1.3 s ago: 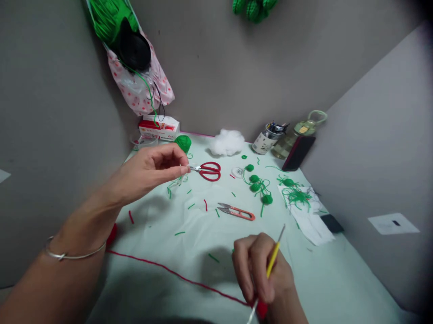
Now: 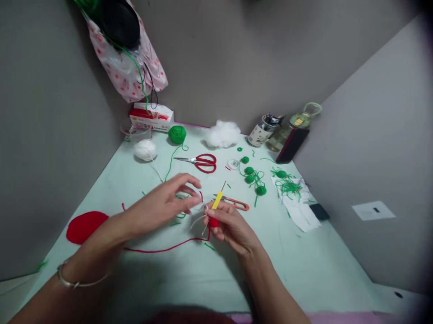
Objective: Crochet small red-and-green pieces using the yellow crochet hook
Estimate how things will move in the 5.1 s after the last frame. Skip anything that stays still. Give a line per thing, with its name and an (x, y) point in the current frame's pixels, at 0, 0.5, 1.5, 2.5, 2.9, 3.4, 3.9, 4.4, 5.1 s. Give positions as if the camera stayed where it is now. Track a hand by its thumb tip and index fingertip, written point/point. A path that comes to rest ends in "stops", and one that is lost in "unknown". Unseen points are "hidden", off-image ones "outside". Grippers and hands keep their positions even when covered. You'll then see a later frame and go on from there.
yellow crochet hook: (216, 203) (226, 202) (228, 253) (257, 208) (253, 225) (249, 206) (257, 212) (248, 250) (255, 214)
small red crochet piece: (214, 221) (219, 222) hidden (207, 208) (206, 212) (213, 212) (208, 212) (207, 209) (212, 214)
white yarn strand: (198, 214) (209, 213) (213, 198) (205, 195) (208, 197) (207, 197) (204, 197) (199, 194) (208, 193)
left hand: (198, 195)/(200, 186) (208, 202)/(211, 212) (219, 208)/(222, 190) (213, 202)/(216, 189) (214, 203)/(218, 192) (217, 210)/(217, 190) (211, 208)/(214, 191) (210, 207)/(211, 189) (208, 197)/(218, 185)
right hand: (206, 210)/(204, 212) (216, 205)/(213, 207) (221, 220)/(214, 214) (239, 203)/(233, 204) (228, 211)/(222, 205) (231, 202)/(225, 202) (236, 208)/(225, 211) (223, 222)/(212, 218) (234, 210)/(225, 213)

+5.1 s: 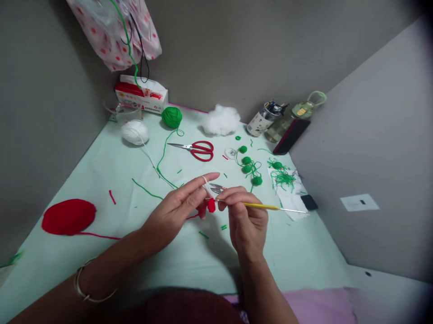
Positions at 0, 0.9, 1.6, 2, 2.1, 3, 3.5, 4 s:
yellow crochet hook: (258, 206) (254, 213) (250, 214) (251, 204) (252, 204) (247, 212) (247, 230) (238, 260)
white yarn strand: (206, 183) (197, 182) (202, 184) (196, 180) (198, 182) (199, 183) (199, 182) (206, 188)
left hand: (207, 188)/(217, 174) (203, 191)/(207, 182) (211, 199)/(213, 185) (202, 187)/(204, 176) (204, 187)/(208, 179) (204, 193)/(209, 186) (213, 197)/(207, 178) (217, 202)/(217, 180)
right hand: (235, 201)/(225, 204) (225, 204)/(215, 210) (221, 203)/(211, 204) (227, 198)/(217, 201) (227, 198)/(217, 201) (220, 202)/(209, 205) (220, 207)/(212, 201) (217, 221)/(214, 216)

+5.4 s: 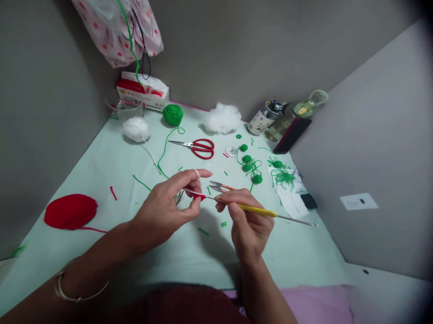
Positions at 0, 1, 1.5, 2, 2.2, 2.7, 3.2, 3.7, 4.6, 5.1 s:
yellow crochet hook: (256, 210) (261, 203) (251, 197) (259, 197) (263, 207) (261, 219) (242, 243) (238, 244) (239, 239) (232, 249)
small red crochet piece: (199, 197) (202, 196) (210, 200) (206, 202) (205, 201) (204, 198) (208, 199) (202, 202) (206, 198) (209, 201)
white yarn strand: (198, 176) (199, 182) (203, 184) (201, 185) (200, 184) (198, 182) (200, 183) (200, 177) stops
left hand: (197, 197)/(210, 178) (209, 189)/(212, 179) (212, 197)/(214, 180) (207, 196)/(212, 181) (207, 197)/(211, 181) (206, 197)/(211, 180) (209, 198)/(212, 179) (202, 184)/(211, 171) (203, 190)/(211, 174) (210, 199)/(211, 173)
right hand: (233, 202)/(225, 199) (235, 198)/(228, 195) (230, 194)/(225, 192) (240, 196)/(230, 199) (237, 202)/(226, 202) (233, 208)/(221, 204) (216, 213)/(207, 206) stops

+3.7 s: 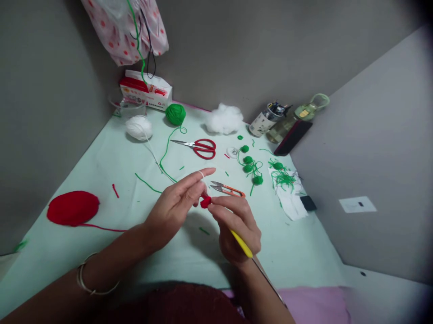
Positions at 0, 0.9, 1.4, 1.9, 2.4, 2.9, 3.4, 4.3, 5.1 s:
yellow crochet hook: (241, 243) (242, 238) (235, 249) (245, 242) (250, 226) (249, 228) (231, 250) (236, 229) (251, 205)
small red crochet piece: (206, 202) (209, 198) (212, 200) (215, 199) (217, 191) (212, 199) (213, 202) (209, 199) (209, 200)
left hand: (206, 183)/(214, 171) (206, 189)/(214, 174) (214, 198)/(214, 173) (215, 196)/(215, 174) (212, 194)/(212, 178) (213, 193)/(211, 175) (215, 200)/(215, 177) (214, 197)/(214, 177) (209, 183)/(215, 184)
right hand: (217, 214)/(209, 206) (219, 211)/(209, 205) (217, 213)/(208, 207) (221, 210)/(216, 204) (225, 206)/(218, 200) (223, 207)/(217, 200) (216, 214)/(211, 207) (217, 205)/(212, 198) (228, 198)/(223, 197)

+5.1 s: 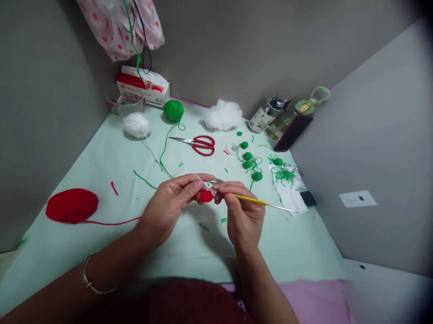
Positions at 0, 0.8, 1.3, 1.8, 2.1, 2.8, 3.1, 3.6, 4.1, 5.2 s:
yellow crochet hook: (249, 199) (253, 199) (254, 201) (255, 198) (256, 188) (243, 239) (260, 218) (260, 215) (262, 211) (248, 245)
small red crochet piece: (206, 195) (216, 200) (219, 200) (214, 195) (209, 196) (212, 196) (217, 196) (214, 198) (209, 197) (205, 195)
left hand: (207, 178)/(213, 179) (216, 199)/(217, 178) (221, 202)/(219, 176) (218, 197)/(215, 174) (210, 193)/(214, 177) (210, 193)/(213, 173) (208, 186)/(214, 170) (203, 182)/(215, 171) (201, 180)/(211, 170) (204, 186)/(210, 172)
right hand: (225, 193)/(221, 192) (231, 195)/(225, 194) (229, 194)/(225, 194) (233, 192)/(226, 191) (245, 188)/(233, 192) (219, 209)/(211, 202) (232, 202)/(225, 200) (230, 204)/(223, 203) (235, 203)/(225, 202) (218, 213)/(209, 207)

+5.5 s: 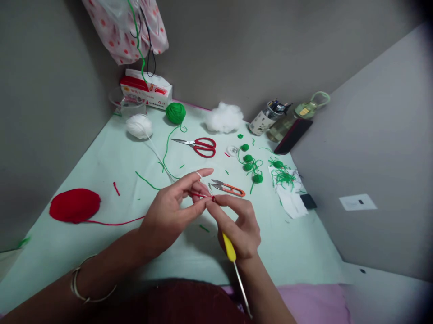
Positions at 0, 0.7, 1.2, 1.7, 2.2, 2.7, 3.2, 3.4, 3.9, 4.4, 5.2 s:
yellow crochet hook: (229, 246) (255, 207) (233, 235) (258, 204) (247, 202) (250, 201) (252, 198) (255, 199) (256, 202) (254, 212) (246, 190)
small red crochet piece: (210, 199) (206, 201) (204, 199) (202, 198) (208, 196) (209, 199) (215, 205) (217, 206) (213, 202) (210, 205) (207, 203)
white yarn strand: (201, 178) (199, 184) (203, 186) (200, 184) (203, 183) (201, 183) (210, 182) (214, 182) (201, 183) stops
left hand: (211, 198)/(214, 174) (209, 197)/(214, 181) (215, 194)/(219, 182) (207, 192)/(211, 183) (215, 195)/(218, 180) (206, 189)/(212, 180) (206, 178)/(224, 182) (213, 176)/(229, 181) (212, 192)/(213, 180) (210, 198)/(215, 179) (209, 199)/(212, 180)
right hand: (213, 212)/(208, 205) (229, 200)/(220, 199) (215, 207)/(209, 198) (235, 197)/(228, 195) (224, 196)/(219, 195) (230, 195)/(224, 194) (237, 196)/(230, 197) (238, 198)/(231, 198) (235, 198)/(229, 198) (228, 203)/(221, 202) (237, 190)/(228, 194)

